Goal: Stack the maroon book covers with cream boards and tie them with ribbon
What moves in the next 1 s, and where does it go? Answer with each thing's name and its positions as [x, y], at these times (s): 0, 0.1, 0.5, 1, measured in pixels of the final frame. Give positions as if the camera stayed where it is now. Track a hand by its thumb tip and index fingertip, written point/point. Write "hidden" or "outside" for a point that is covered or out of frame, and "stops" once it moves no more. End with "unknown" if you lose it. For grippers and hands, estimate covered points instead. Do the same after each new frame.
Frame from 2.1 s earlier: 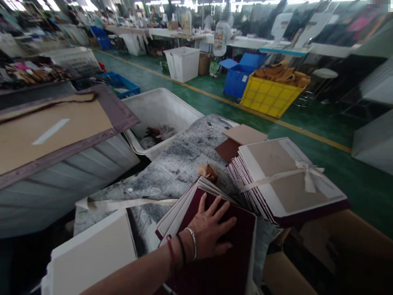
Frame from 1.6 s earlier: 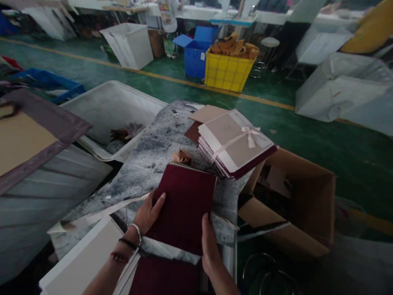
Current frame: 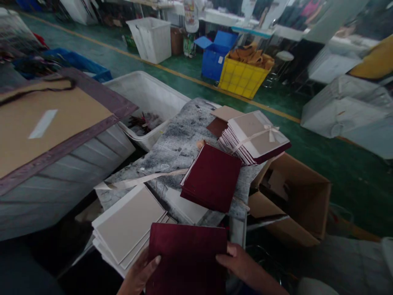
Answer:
maroon book cover with cream board: [187, 258] [185, 258] [188, 238] [207, 214]
left hand: [160, 255]/[159, 244] [158, 257]/[166, 250] [151, 281]/[157, 251] unknown
right hand: [215, 258]/[207, 251] [216, 253]/[207, 245] [223, 212]/[215, 205] [240, 210]/[227, 202]

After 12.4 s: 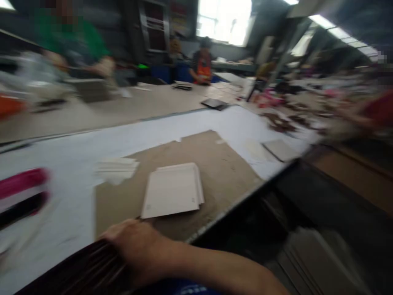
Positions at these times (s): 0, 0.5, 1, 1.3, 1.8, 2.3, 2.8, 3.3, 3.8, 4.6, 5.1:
thick stack of maroon book covers: hidden hidden [57, 280] [61, 280] [68, 258] [59, 260] [57, 262] [58, 260] [59, 260] [58, 264] [57, 264]

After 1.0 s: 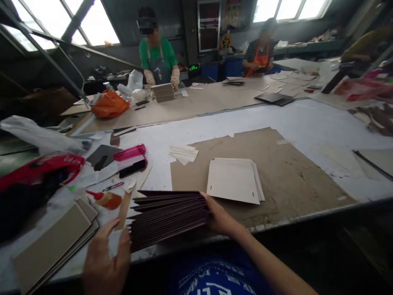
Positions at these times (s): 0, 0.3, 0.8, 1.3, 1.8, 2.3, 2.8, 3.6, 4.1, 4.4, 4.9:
thick stack of maroon book covers: [168, 217] [170, 219] [171, 207] [170, 205] [169, 206] stops
left hand: [121, 237]/[113, 219] [179, 192]/[175, 186] [179, 184]/[173, 187] [178, 183]/[172, 187] [178, 183]/[171, 188] stops
right hand: [199, 222]/[197, 195] [199, 220]/[198, 194] [216, 223]/[213, 207] [210, 221]/[206, 208] [210, 222]/[205, 205] [205, 221]/[205, 214] [203, 219]/[211, 196] [202, 219]/[206, 205] [201, 219]/[206, 207] [201, 219]/[206, 207] [200, 219]/[207, 194]

